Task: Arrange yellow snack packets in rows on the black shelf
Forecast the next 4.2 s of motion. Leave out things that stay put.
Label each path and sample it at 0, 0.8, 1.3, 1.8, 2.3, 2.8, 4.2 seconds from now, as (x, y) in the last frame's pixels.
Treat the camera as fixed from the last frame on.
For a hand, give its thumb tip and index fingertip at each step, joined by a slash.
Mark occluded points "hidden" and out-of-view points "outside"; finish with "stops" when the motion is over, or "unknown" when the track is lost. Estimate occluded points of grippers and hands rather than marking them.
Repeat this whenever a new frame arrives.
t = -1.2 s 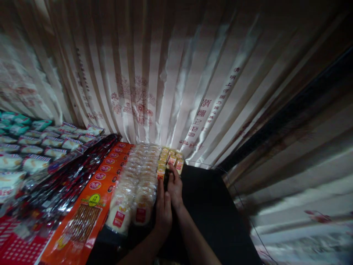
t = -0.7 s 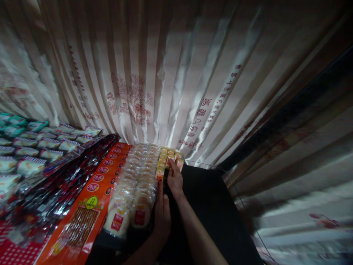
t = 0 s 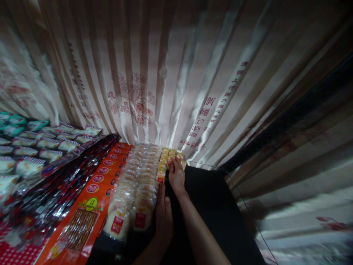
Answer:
yellow snack packet: hidden hidden hidden hidden outside outside (173, 170)
left hand: (167, 198)/(164, 187) outside/(179, 257) outside outside outside outside (177, 183)/(176, 174)
right hand: (173, 165)/(171, 158) outside/(172, 264) outside outside outside outside/(190, 258) (176, 173)/(176, 170)

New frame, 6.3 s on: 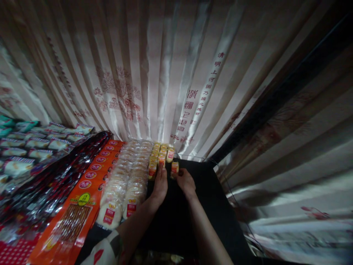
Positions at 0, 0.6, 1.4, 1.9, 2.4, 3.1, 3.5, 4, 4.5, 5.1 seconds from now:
yellow snack packet: (175, 169) (170, 157) stops
yellow snack packet: hidden hidden hidden hidden hidden hidden hidden hidden outside (160, 243)
left hand: (164, 169)/(163, 163) (165, 169)/(163, 163) (166, 170)/(163, 163) (166, 170)/(163, 162) (168, 175)/(166, 169) outside outside/(140, 239) (138, 261)/(144, 241) outside (157, 247)/(159, 243)
right hand: (174, 173)/(177, 172) (170, 161)/(174, 156) (169, 158)/(169, 152) (169, 159)/(171, 152) (169, 162)/(175, 155) outside/(152, 264) (150, 258)/(143, 254) (149, 254)/(145, 241) outside (164, 263)/(165, 241)

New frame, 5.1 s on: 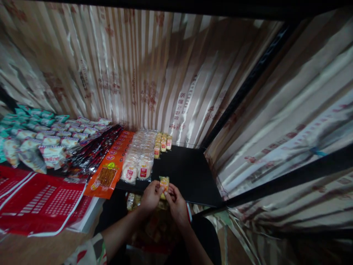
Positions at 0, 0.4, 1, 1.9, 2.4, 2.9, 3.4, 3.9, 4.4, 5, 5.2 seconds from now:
yellow snack packet: (164, 185) (171, 164) (165, 149) stops
yellow snack packet: hidden hidden hidden hidden hidden hidden hidden (160, 211) (167, 197) (169, 157) (166, 151)
left hand: (162, 187)/(163, 187) (167, 169)/(167, 164) (165, 157)/(164, 153) (165, 158)/(165, 154) (164, 168)/(167, 165) (158, 214)/(162, 209) (150, 228)/(154, 222) (154, 213)/(154, 205) (164, 196)/(169, 183) (168, 166)/(167, 158) (167, 161)/(166, 156)
right hand: (166, 192)/(167, 184) (172, 168)/(174, 164) (167, 151)/(167, 148) (165, 151)/(166, 148) (168, 160)/(168, 155) (165, 206)/(161, 201) (160, 219)/(156, 216) (168, 212)/(168, 211) (170, 199)/(168, 192) (170, 160)/(171, 159) (167, 154)/(168, 153)

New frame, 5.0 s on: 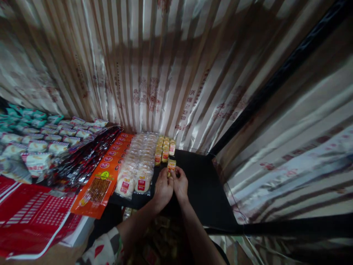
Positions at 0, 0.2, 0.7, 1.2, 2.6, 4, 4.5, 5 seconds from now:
yellow snack packet: (171, 167) (168, 159) (165, 159) stops
yellow snack packet: hidden hidden hidden hidden hidden (177, 181) (176, 153) (173, 152)
left hand: (170, 178)/(169, 168) (169, 172)/(167, 164) (166, 170)/(166, 163) (166, 169)/(166, 163) unknown
right hand: (172, 170)/(173, 168) (169, 163)/(170, 161) (167, 161)/(168, 158) (167, 161)/(167, 158) (156, 253)/(151, 243) (181, 185)/(185, 176) (179, 158)/(181, 152) (175, 156)/(176, 151)

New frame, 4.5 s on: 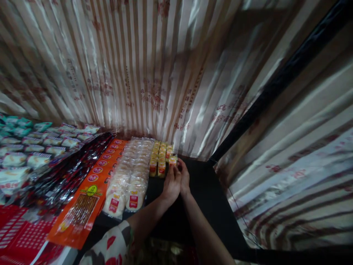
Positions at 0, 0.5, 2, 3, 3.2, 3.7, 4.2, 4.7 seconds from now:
yellow snack packet: hidden hidden hidden hidden hidden outside (146, 253) (163, 220)
left hand: (177, 173)/(174, 166) (179, 167)/(178, 160) (178, 179)/(176, 172) outside/(135, 263) outside/(136, 262) outside/(142, 257) (145, 250)/(148, 234) (159, 226)/(161, 214)
right hand: (176, 167)/(178, 160) (172, 164)/(173, 158) (175, 175)/(174, 167) (141, 263)/(139, 254) (143, 264)/(140, 263) (145, 264)/outside (157, 263)/(153, 244) (163, 228)/(164, 217)

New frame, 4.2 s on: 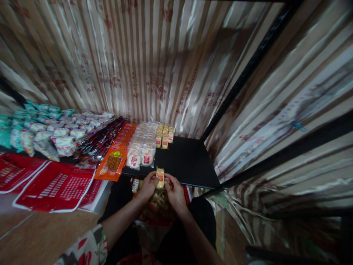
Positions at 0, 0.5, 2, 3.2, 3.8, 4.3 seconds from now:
yellow snack packet: (160, 178) (169, 166) (171, 141) stops
left hand: (159, 179)/(159, 174) (166, 169)/(167, 164) (169, 152)/(170, 147) (173, 147)/(174, 142) stops
right hand: (166, 181)/(163, 175) (169, 168)/(169, 166) (172, 141)/(173, 142) (178, 133)/(174, 132) (178, 129)/(173, 128) (180, 129)/(174, 128)

